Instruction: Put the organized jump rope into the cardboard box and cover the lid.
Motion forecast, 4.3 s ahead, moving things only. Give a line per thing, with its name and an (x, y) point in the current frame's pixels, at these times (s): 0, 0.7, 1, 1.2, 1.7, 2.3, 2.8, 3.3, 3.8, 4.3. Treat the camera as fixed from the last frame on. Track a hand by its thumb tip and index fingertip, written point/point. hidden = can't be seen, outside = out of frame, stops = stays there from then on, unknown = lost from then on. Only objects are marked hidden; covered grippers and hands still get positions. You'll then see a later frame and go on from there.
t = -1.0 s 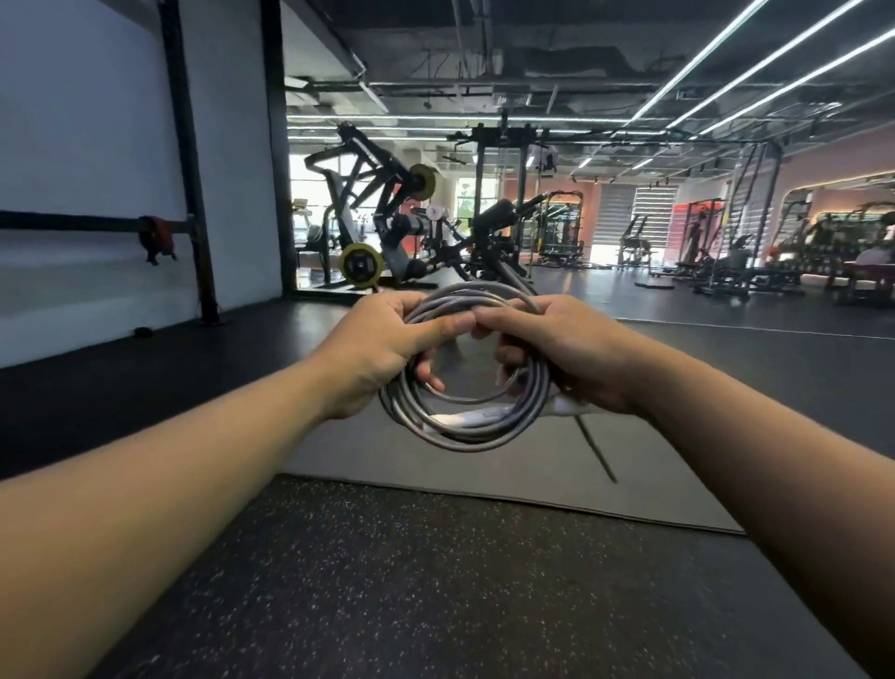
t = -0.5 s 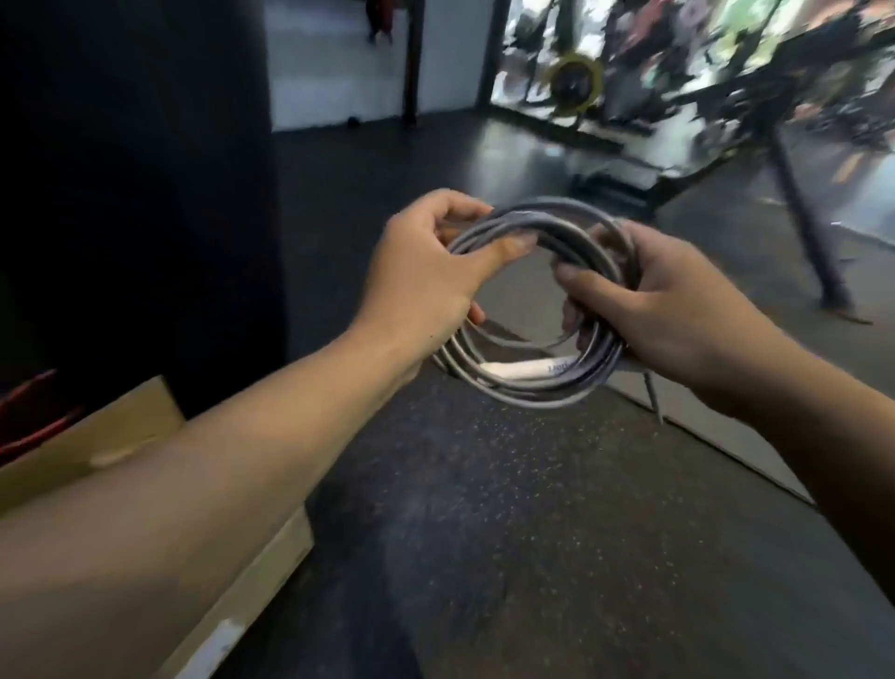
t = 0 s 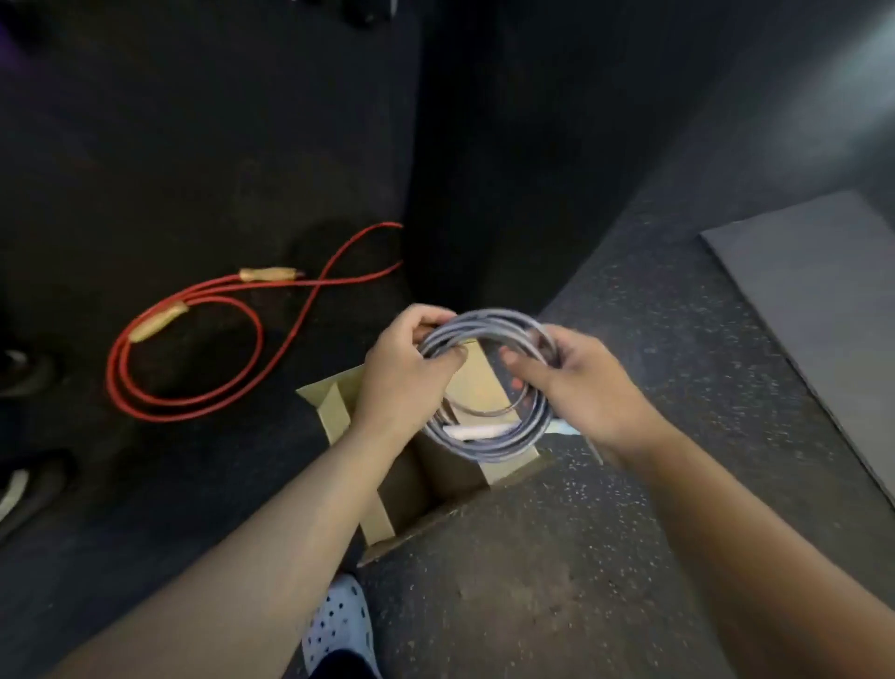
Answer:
coiled gray jump rope: (487, 385) (419, 444) (427, 423) (420, 432) (413, 430) (408, 411) (408, 411) (408, 411) hidden hidden
brown cardboard box: (424, 451) (424, 451) (424, 451) (424, 451) (424, 451) (429, 439) (437, 450) (432, 442) (429, 429) (428, 434)
left hand: (460, 345)/(454, 321) (392, 429)/(367, 414) (393, 405)/(391, 393) (385, 424)/(382, 419) (392, 420)/(375, 413) (363, 462)/(350, 409) (427, 458)/(400, 425) (426, 445)/(397, 407) (444, 443)/(386, 365) (423, 482)/(385, 402)
right hand: (501, 356)/(504, 369) (421, 425)/(417, 428) (435, 399)/(440, 393) (429, 411)/(432, 407) (412, 419)/(428, 396) (469, 415)/(454, 372) (449, 445)/(430, 403) (442, 430)/(423, 390) (446, 431)/(421, 350) (475, 457)/(433, 373)

